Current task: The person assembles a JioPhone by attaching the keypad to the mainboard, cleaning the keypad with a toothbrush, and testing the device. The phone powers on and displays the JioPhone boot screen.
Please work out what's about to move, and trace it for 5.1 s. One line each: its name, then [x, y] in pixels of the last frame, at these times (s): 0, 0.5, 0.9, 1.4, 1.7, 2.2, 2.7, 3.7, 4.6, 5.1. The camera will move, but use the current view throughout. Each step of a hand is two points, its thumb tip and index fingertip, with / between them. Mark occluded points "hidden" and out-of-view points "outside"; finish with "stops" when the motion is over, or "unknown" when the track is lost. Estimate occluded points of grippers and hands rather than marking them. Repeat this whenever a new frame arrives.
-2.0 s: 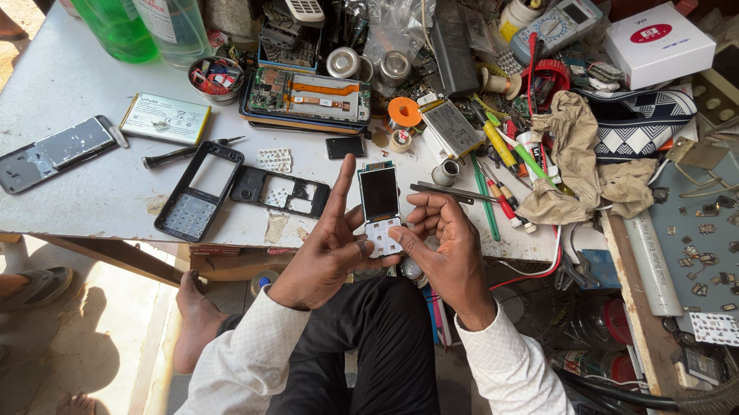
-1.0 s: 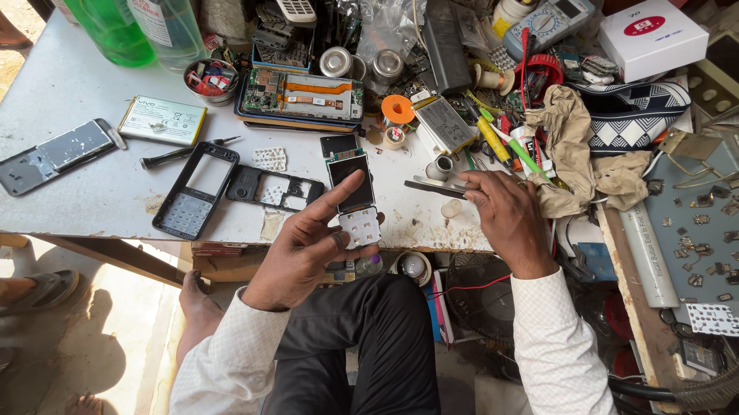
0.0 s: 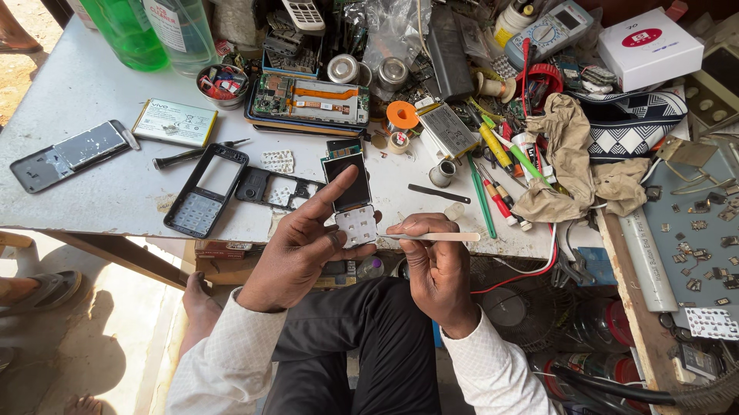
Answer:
phone mainboard with screen and white keypad: [350, 197] [350, 197] [351, 196] [347, 197] [377, 201] [402, 204] [405, 203] [402, 204] [401, 202] [397, 200]
metal tweezers: [432, 236] [421, 247] [419, 252] [414, 252] [441, 260] [464, 265] [465, 264] [463, 262] [462, 261] [465, 270]
left hand: [342, 240]/[352, 171] [340, 240]/[352, 170] [344, 242]/[353, 170] [344, 236]/[351, 172] [370, 238]/[386, 180] [393, 241]/[416, 182] [394, 239]/[417, 183] [396, 236]/[414, 184] [391, 236]/[412, 182] [389, 233]/[407, 180]
right hand: [407, 240]/[409, 227] [399, 242]/[400, 233] [395, 246]/[399, 236] [391, 244]/[395, 235] [416, 254]/[424, 244] [438, 259]/[449, 249] [439, 259]/[448, 249] [437, 257]/[446, 247] [436, 256]/[445, 245] [433, 262]/[441, 250]

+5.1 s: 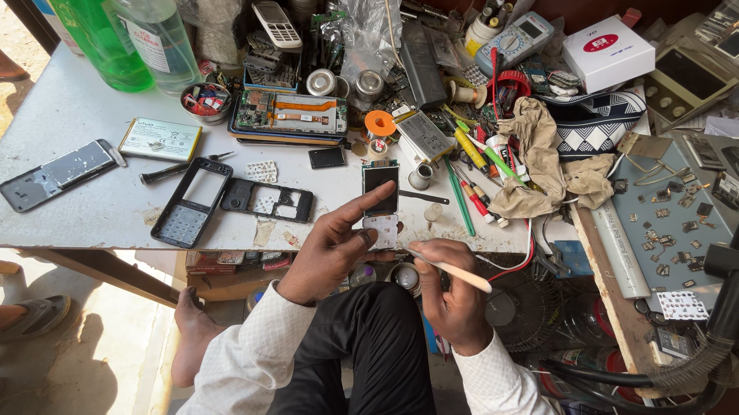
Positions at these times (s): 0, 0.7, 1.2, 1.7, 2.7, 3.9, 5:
phone mainboard with screen and white keypad: [380, 205] [367, 208] [371, 211] [372, 207] [377, 207] [382, 199] [405, 193]
metal tweezers: [448, 269] [461, 179] [452, 204] stops
left hand: [374, 237]/[389, 185] [356, 244]/[372, 185] [362, 244]/[346, 165] [363, 237]/[326, 160] [368, 227]/[320, 175] [364, 234]/[351, 195] [325, 215]/[304, 196]
right hand: [418, 263]/[425, 251] [447, 213]/[460, 189] [384, 231]/[378, 228] [383, 228]/[380, 221] [384, 230]/[379, 225] [387, 238]/[387, 219] [401, 223]/[422, 189]

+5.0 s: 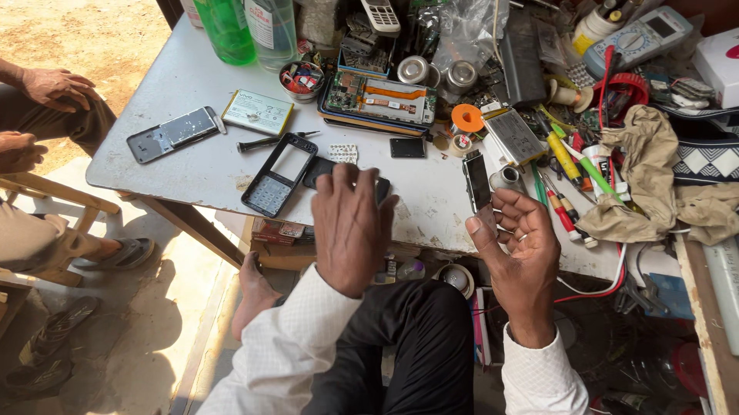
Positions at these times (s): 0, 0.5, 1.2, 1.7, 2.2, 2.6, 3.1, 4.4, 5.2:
phone mainboard with screen and white keypad: [479, 194] [491, 196] [451, 181] [459, 187] [425, 214] [419, 212] [420, 218] [409, 128] [410, 138]
black phone inner frame: [344, 182] [355, 180] [430, 202] [422, 216] [421, 218] [418, 216] [421, 221] [406, 129] [404, 140]
left hand: [393, 204]/[375, 182] [381, 209]/[368, 193] [397, 233]/[407, 209] [415, 229]/[408, 181] [398, 218]/[399, 185] [395, 215]/[397, 182] [404, 217]/[391, 187] [416, 148]/[404, 132] [418, 141]/[404, 125]
right hand: [471, 224]/[498, 192] [496, 226]/[508, 199] [465, 206]/[460, 175] [466, 215]/[474, 180] [419, 242]/[437, 214] [417, 249]/[432, 217] [431, 256]/[446, 249] [191, 124]/[207, 94] [192, 144]/[230, 88]

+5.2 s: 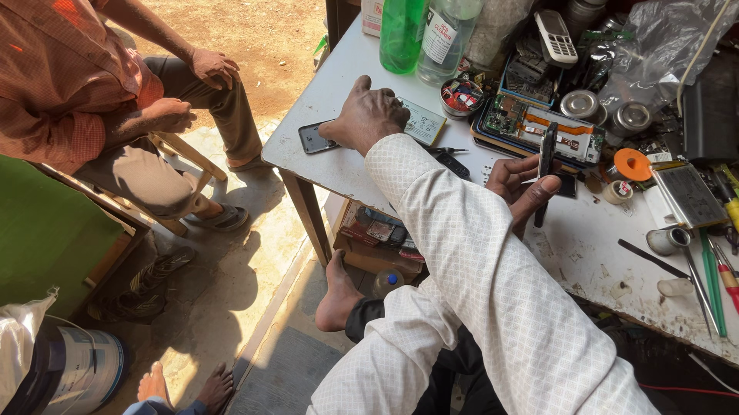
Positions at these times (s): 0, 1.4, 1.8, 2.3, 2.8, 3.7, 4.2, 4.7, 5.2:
phone mainboard with screen and white keypad: [545, 171] [537, 218] [544, 225] [546, 227] [542, 220] [549, 211] [548, 220] stops
black phone inner frame: [546, 173] [537, 218] [544, 225] [546, 227] [542, 220] [548, 215] [546, 224] stops
black phone battery: hidden [602, 266] [558, 238] [547, 233] [533, 226] hidden hidden hidden hidden
left hand: [558, 176]/[538, 156] [507, 199]/[546, 200] [516, 201]/[553, 207] [515, 204]/[552, 211] [514, 199]/[539, 200] [540, 239]/[514, 159] [540, 248]/[533, 182] [541, 249]/[539, 196] [539, 250]/[540, 205]
right hand: [326, 136]/[368, 90] [609, 270]/[600, 255] [556, 242]/[572, 203] [545, 246]/[570, 206] [521, 257]/[553, 203] [560, 253]/[556, 222] [558, 248]/[550, 235] stops

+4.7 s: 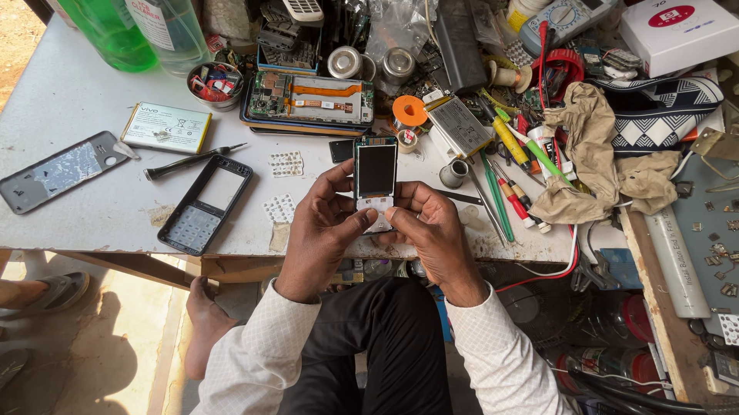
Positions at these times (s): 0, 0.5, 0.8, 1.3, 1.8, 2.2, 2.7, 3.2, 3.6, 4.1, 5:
left hand: [374, 214]/[358, 162] [372, 215]/[362, 171] [373, 215]/[362, 170] [372, 215]/[361, 169] [371, 216]/[360, 170] [373, 215]/[362, 169] [372, 215]/[361, 170] [372, 215]/[360, 170] [372, 215]/[359, 170] [370, 213]/[359, 167] [376, 213]/[373, 170]
right hand: [392, 209]/[384, 197] [389, 210]/[383, 199] [387, 209]/[382, 198] [389, 210]/[383, 197] [389, 210]/[383, 199] [389, 210]/[384, 199] [389, 211]/[384, 198] [388, 211]/[384, 200] [389, 210]/[383, 198] [393, 205]/[385, 190] [390, 251]/[377, 172]

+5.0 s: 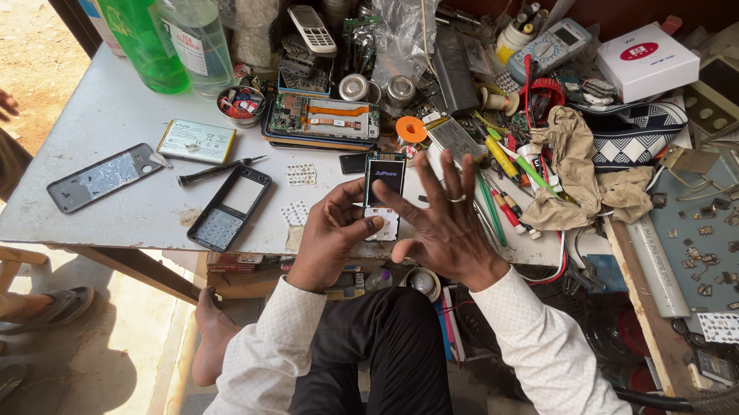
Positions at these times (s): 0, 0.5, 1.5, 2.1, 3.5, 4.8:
phone mainboard with screen and white keypad: [383, 196] [382, 194] [379, 175] [376, 168] [362, 190] [395, 202]
black phone inner frame: [383, 199] [382, 197] [379, 179] [376, 172] [363, 193] [395, 205]
small clear bottle cap: hidden hidden hidden hidden [468, 245] outside
left hand: [380, 224]/[377, 184] [380, 221]/[375, 182] [378, 202]/[371, 160] [376, 196]/[368, 149] [369, 221]/[347, 152] [402, 225]/[369, 164]
right hand: [394, 257]/[381, 184] [435, 190]/[443, 168] [388, 203]/[388, 187] [387, 196]/[386, 179] [432, 218]/[445, 204] outside

